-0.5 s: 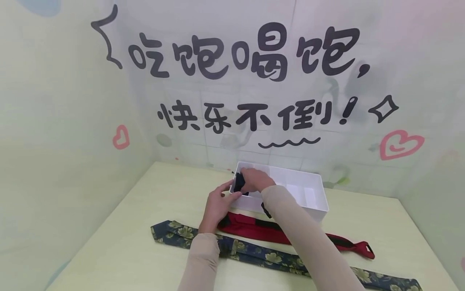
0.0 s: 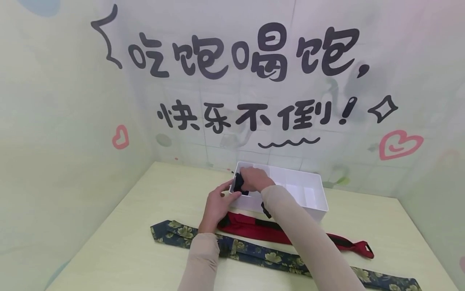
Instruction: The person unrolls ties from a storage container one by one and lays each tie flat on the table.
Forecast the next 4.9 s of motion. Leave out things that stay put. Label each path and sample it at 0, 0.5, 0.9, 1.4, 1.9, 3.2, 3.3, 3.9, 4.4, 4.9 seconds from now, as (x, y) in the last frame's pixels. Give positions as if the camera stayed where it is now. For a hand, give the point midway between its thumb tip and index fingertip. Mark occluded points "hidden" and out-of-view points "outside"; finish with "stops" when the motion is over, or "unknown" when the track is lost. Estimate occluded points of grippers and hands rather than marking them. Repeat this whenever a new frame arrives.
navy blue tie: (240, 183) (241, 178) (241, 176) (245, 174) (251, 171) (271, 251) (269, 258) (258, 276) (260, 277) (262, 280)
right hand: (237, 184) (237, 175) (234, 173) (238, 169) (244, 166) (264, 251) (261, 258) (252, 278) (255, 282) (257, 281)

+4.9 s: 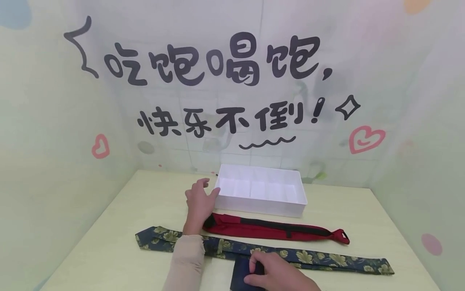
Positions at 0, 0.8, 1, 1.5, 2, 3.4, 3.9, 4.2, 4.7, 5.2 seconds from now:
navy blue tie: (246, 274) (246, 276) (246, 276) (249, 276) (251, 276) (246, 283) (247, 282) (249, 282) stops
left hand: (208, 185) (218, 273) (223, 278) (229, 280) (233, 279) (225, 287) (221, 287) (218, 287) (213, 285) (227, 274)
right hand: (240, 275) (243, 278) (243, 276) (245, 271) (243, 272) (235, 288) (239, 284) (242, 283) (256, 281) (257, 286)

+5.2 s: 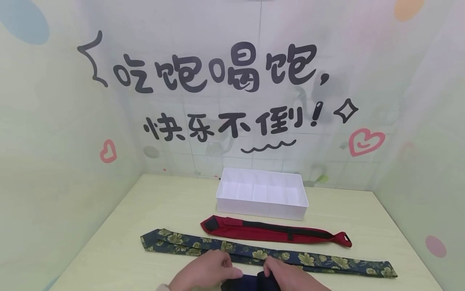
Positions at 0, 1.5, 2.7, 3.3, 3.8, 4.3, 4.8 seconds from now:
navy blue tie: (253, 283) (258, 285) (265, 285) (271, 285) (276, 285) (279, 286) (283, 287)
left hand: (229, 274) (226, 283) stops
right hand: (259, 285) (268, 290) (285, 287) (290, 285) unknown

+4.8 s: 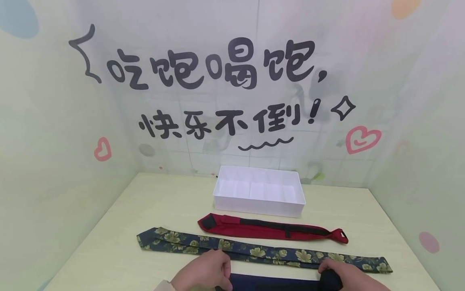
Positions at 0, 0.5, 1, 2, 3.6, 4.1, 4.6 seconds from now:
navy blue tie: (280, 284) (283, 284) (287, 285) (294, 286) (301, 288) (300, 287) (292, 287)
left hand: (224, 282) (223, 281) (223, 282) (223, 282) (218, 283) (216, 283) (211, 258)
right hand: (314, 282) (321, 279) (330, 288) (339, 278) unknown

